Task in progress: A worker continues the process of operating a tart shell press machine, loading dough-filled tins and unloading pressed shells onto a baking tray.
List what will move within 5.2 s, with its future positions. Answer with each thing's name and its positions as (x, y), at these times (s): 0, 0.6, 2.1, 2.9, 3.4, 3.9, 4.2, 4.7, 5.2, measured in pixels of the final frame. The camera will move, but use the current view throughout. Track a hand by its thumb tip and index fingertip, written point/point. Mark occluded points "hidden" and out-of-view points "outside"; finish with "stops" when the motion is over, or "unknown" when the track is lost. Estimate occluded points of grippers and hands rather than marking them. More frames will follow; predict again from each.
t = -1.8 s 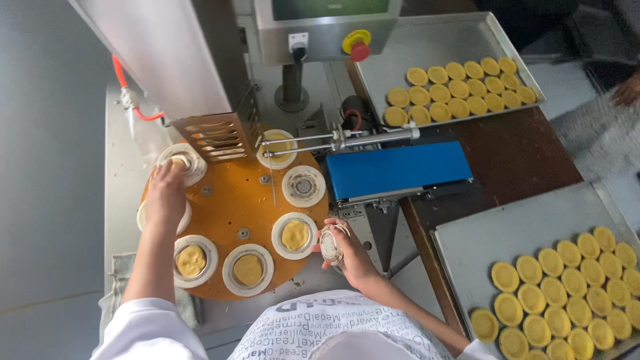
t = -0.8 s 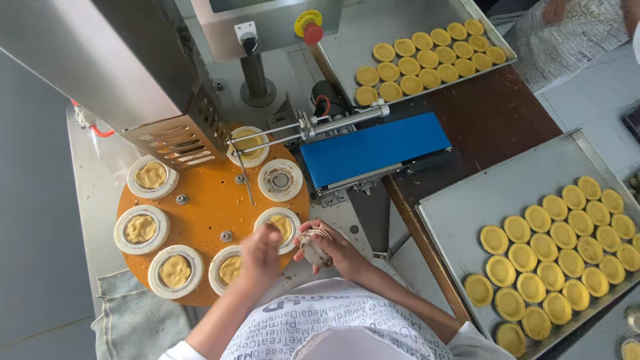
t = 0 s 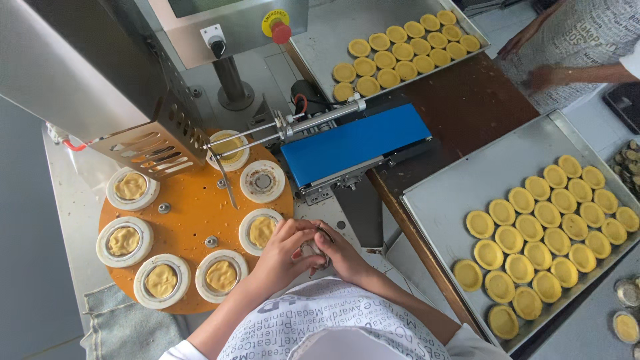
stack of empty metal tart tins: (314, 248) (325, 240) (333, 239) (333, 242) (334, 242) (339, 246) (331, 247) (315, 243) (305, 236)
stack of empty metal tart tins: hidden hidden (309, 235) (310, 236) (310, 238) (309, 243) (280, 247) (243, 254) (231, 252)
left hand: (328, 262)/(319, 235) (322, 258)/(321, 245) (321, 241)/(313, 243) (323, 241)/(323, 232) (322, 244)/(323, 233) (314, 251)/(322, 231) (271, 243)/(276, 216) (217, 243)/(237, 235) (204, 242)/(226, 230)
right hand: (309, 226)/(305, 217) (328, 228)/(315, 223) (328, 243)/(323, 234) (330, 245)/(325, 234) (325, 245)/(325, 240) (348, 228)/(327, 231) (334, 230)/(325, 226) (324, 222)/(309, 221) (308, 217)/(298, 216)

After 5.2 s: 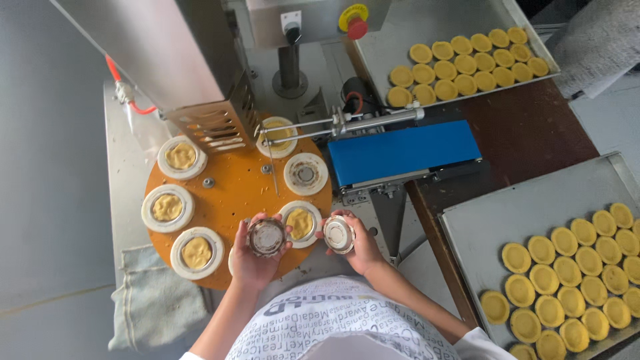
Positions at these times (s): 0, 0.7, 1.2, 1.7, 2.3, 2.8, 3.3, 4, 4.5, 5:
stack of empty metal tart tins: (338, 235) (346, 237) (345, 239) (353, 244) (363, 244) (362, 245) (361, 246) (358, 248) stops
stack of empty metal tart tins: (266, 237) (274, 238) (277, 240) (293, 240) (305, 235) stops
left hand: (243, 222)/(265, 215) (254, 222)/(274, 221) (258, 225)/(278, 222) (276, 227)/(294, 223) (277, 217)/(308, 218) (276, 217)/(310, 218) (280, 220)/(313, 220) stops
right hand: (345, 216)/(334, 213) (352, 221)/(342, 219) (348, 223)/(339, 222) (356, 228)/(348, 227) (365, 228)/(357, 227) (364, 231)/(355, 232) (363, 233)/(354, 233) (361, 235)/(351, 236) stops

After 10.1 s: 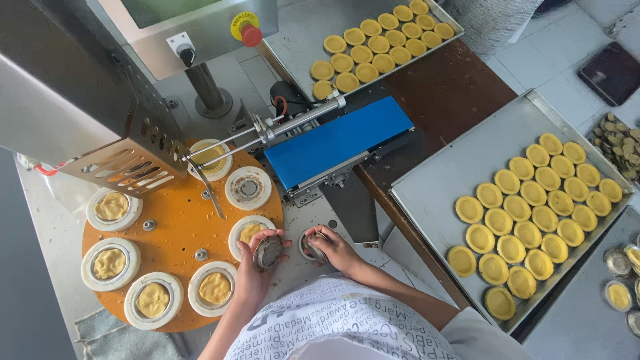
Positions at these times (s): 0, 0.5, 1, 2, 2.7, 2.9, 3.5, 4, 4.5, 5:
left hand: (240, 241)/(275, 236) (241, 241)/(275, 237) (241, 241)/(275, 237) (242, 241)/(276, 237) (260, 237)/(280, 236) (261, 237)/(280, 236) (264, 240)/(284, 236) stops

